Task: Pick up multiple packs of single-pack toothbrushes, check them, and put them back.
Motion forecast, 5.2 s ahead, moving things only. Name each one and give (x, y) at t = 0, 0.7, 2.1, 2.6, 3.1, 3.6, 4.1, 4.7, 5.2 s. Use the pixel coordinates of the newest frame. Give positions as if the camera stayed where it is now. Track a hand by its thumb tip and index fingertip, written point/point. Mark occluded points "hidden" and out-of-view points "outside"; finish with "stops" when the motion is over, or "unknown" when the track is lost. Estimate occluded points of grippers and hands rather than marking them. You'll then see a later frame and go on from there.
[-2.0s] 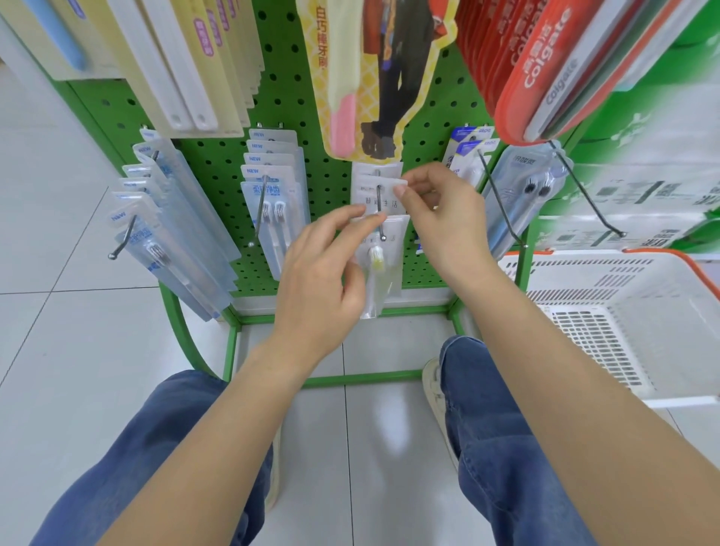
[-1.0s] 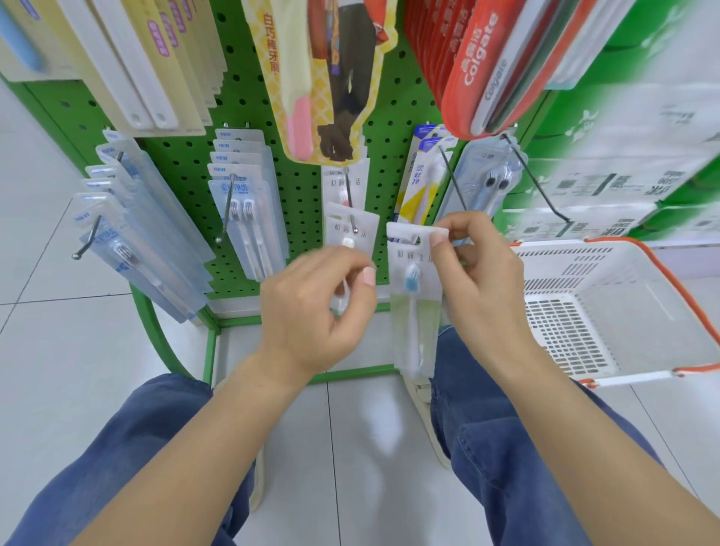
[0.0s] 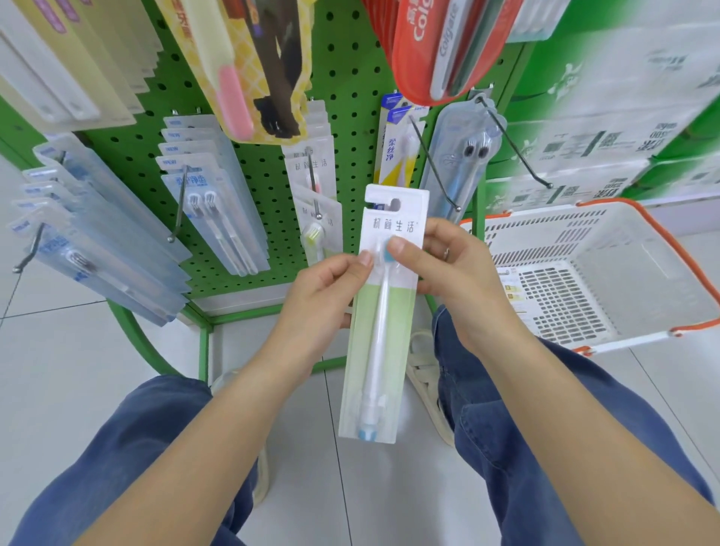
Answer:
blue toothbrush pack: (382, 315) (447, 249) (437, 220) (410, 254) (404, 254) (414, 263) (402, 276) (385, 290) (380, 222)
left hand: (370, 256)/(389, 271) (395, 308)/(394, 291) (346, 287)/(374, 288) (365, 335)/(374, 319) (354, 338)/(366, 320) (359, 338)/(373, 322) (398, 329)/(370, 249) (395, 321)/(366, 330) (270, 191)/(283, 171)
right hand: (382, 245)/(391, 229) (491, 181)/(495, 187) (462, 194)/(458, 201) (436, 211)/(428, 224) (411, 235)/(416, 220) (447, 203)/(431, 216) (423, 227)/(412, 230) (422, 222)/(409, 219) (390, 167)/(380, 167)

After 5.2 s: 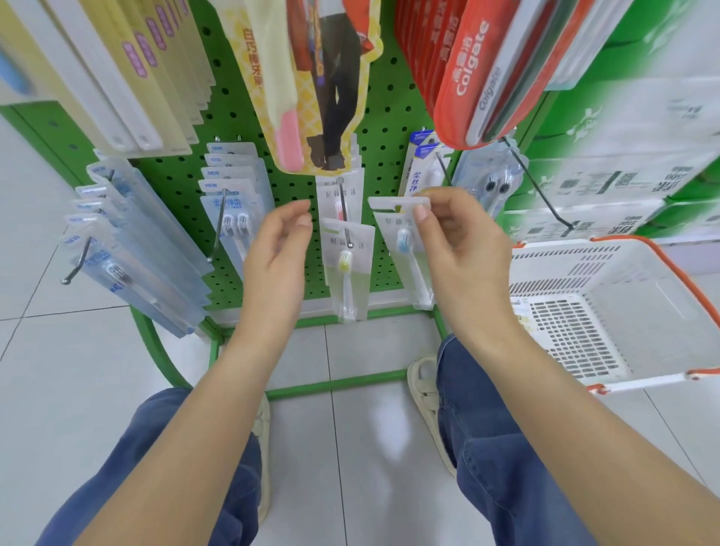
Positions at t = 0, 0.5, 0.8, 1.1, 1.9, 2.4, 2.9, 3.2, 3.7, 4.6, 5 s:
blue toothbrush pack: (409, 254) (383, 246) (383, 251) (360, 226) (354, 217) (357, 218) (350, 215) stops
pink toothbrush pack: (341, 197) (341, 197) (341, 197) (341, 197) (342, 194) (379, 233) (426, 304) (413, 329) (417, 290) (414, 328) (464, 301)
left hand: (304, 218)/(318, 200) (325, 227)/(336, 230) (325, 228)/(336, 230) (321, 225)/(323, 215) (331, 220)/(348, 203) (332, 221)/(349, 203) (355, 268)/(361, 254) (412, 322)/(422, 340) (406, 311)/(399, 317) (401, 330)/(429, 322) (396, 315)/(424, 308)
right hand: (422, 203)/(412, 203) (382, 193)/(372, 189) (379, 197)/(371, 194) (368, 210)/(358, 202) (357, 182)/(354, 173) (390, 184)/(388, 184) (472, 242)/(479, 241) (500, 241)/(500, 243) (469, 254)/(475, 211) (469, 259)/(458, 232) (543, 232)/(537, 220)

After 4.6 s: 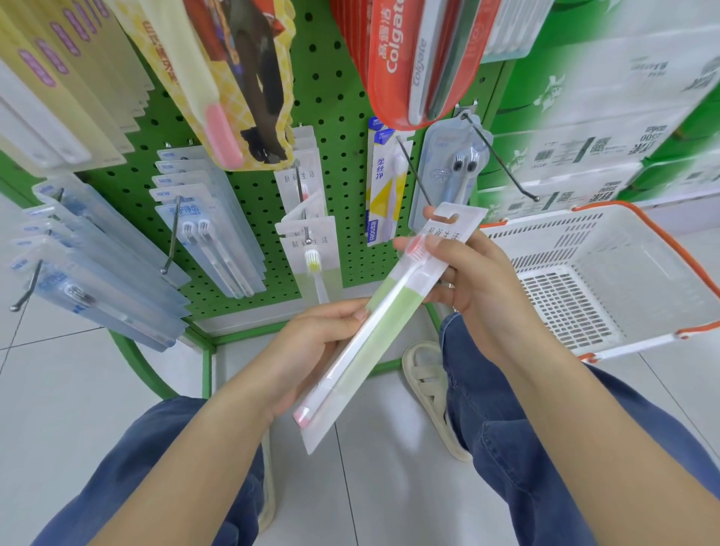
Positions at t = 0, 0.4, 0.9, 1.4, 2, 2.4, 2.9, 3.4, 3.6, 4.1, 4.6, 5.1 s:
pink toothbrush pack: (385, 319) (430, 286) (430, 276) (431, 264) (428, 263) (436, 269) (417, 263) (409, 270) (396, 273) (367, 224) (340, 222) (344, 223)
left hand: (370, 321)/(399, 310) (358, 307)/(390, 297) (354, 307)/(379, 299) (365, 336)/(391, 284) (359, 333)/(386, 298) (379, 331)/(391, 298) (359, 338)/(375, 271) (365, 320)/(385, 304) (294, 266)/(310, 257) (274, 199)/(301, 187) (298, 206)/(319, 204) (303, 209)/(317, 206)
right hand: (427, 242)/(416, 216) (502, 206)/(497, 195) (508, 207)/(503, 208) (517, 180)/(482, 207) (426, 235)/(439, 231) (501, 192)/(475, 231) (462, 200)/(447, 237) (456, 207)/(455, 199) (428, 212)/(422, 207) (371, 174)/(366, 187) (344, 179)/(344, 193) (344, 183)/(347, 198)

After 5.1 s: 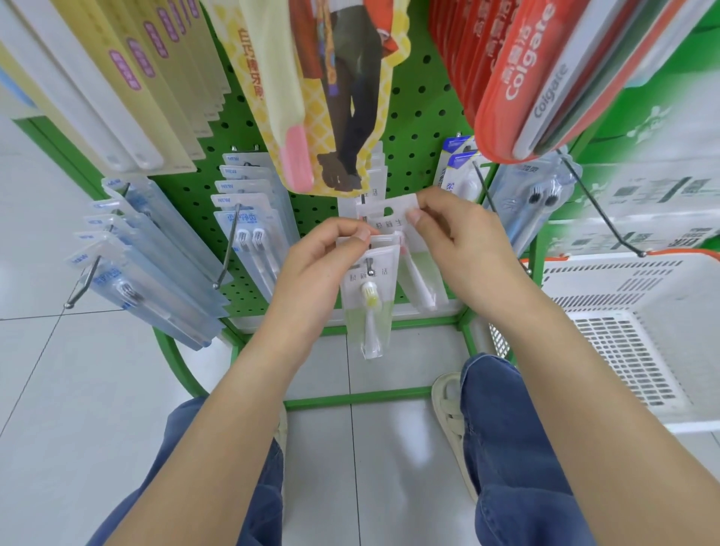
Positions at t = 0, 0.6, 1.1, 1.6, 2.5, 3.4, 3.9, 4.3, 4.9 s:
pink toothbrush pack: (409, 254) (373, 227) (368, 224) stops
pink toothbrush pack: (353, 205) (353, 205) (371, 198) (400, 238) (484, 369) (474, 336) (454, 400) (451, 404) (557, 327)
left hand: (366, 234)/(383, 233) (342, 219)/(356, 202) (347, 221)/(360, 197) (348, 218)/(358, 195) (468, 373)/(469, 325) (457, 363)/(435, 361) (468, 346)/(470, 304) (463, 343)/(478, 303) (430, 346)/(459, 335)
right hand: (413, 209)/(413, 225) (393, 229)/(376, 240) (379, 179)/(368, 161) (417, 187)/(412, 185) (583, 280)/(579, 285) (522, 307)/(558, 229) (500, 311)/(469, 315) (493, 305)/(469, 322) (697, 255)/(655, 271)

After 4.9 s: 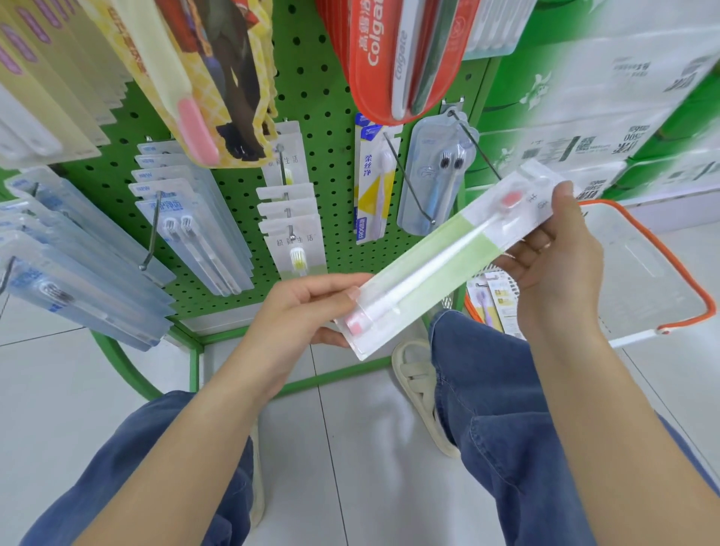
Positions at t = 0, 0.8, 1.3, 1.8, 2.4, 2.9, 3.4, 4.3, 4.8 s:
pink toothbrush pack: (450, 259) (466, 248) (469, 240) (436, 229) (430, 248) (410, 259) (380, 255) (339, 211) (316, 203)
left hand: (356, 297)/(378, 281) (367, 284)/(374, 278) (374, 293)/(373, 249) (377, 295)/(353, 229) (380, 335)/(354, 316) (389, 343)/(380, 260) (368, 312)/(381, 252) (236, 186)/(246, 164) (245, 180)/(271, 167)
right hand: (552, 187)/(522, 204) (522, 184)/(502, 190) (532, 185)/(510, 175) (526, 196)/(506, 208) (479, 214)/(453, 198) (442, 226)/(414, 215) (411, 240)/(396, 228) (349, 162)/(342, 178) (312, 180)/(306, 189)

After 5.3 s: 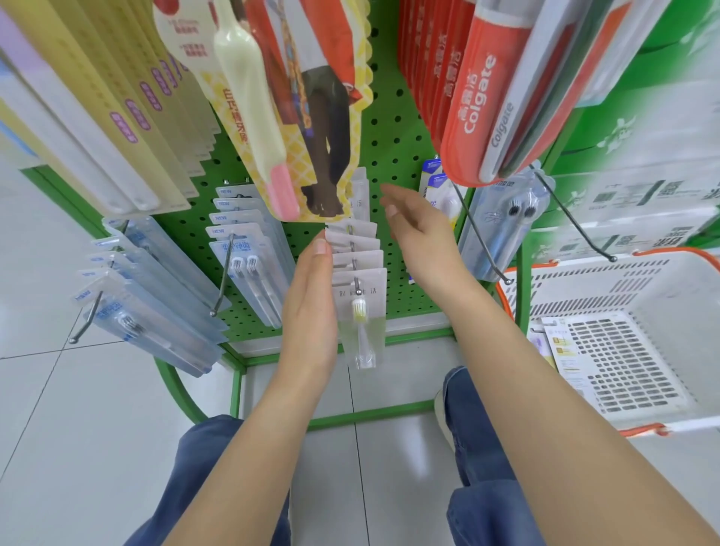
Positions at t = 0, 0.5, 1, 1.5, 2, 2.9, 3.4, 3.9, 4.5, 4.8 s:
green toothbrush pack: (359, 200) (358, 206) (389, 267) (457, 411) (433, 402) (431, 414) (422, 450) (444, 411) (475, 387) (477, 380)
left hand: (324, 237)/(354, 221) (301, 241)/(322, 229) (293, 239)/(305, 226) (391, 352)/(409, 353) (424, 419)/(428, 358) (433, 441)/(437, 382) (434, 353)/(452, 325) (430, 364)/(450, 378) (436, 386)/(429, 356) (424, 372)/(428, 356)
right hand: (391, 208)/(380, 184) (364, 196)/(362, 190) (402, 212)/(400, 209) (486, 335)/(484, 337) (504, 342)/(502, 344) (500, 336)/(477, 344) (465, 350)/(443, 357) (509, 330)/(498, 338) (527, 316)/(515, 323) (539, 316)/(532, 324)

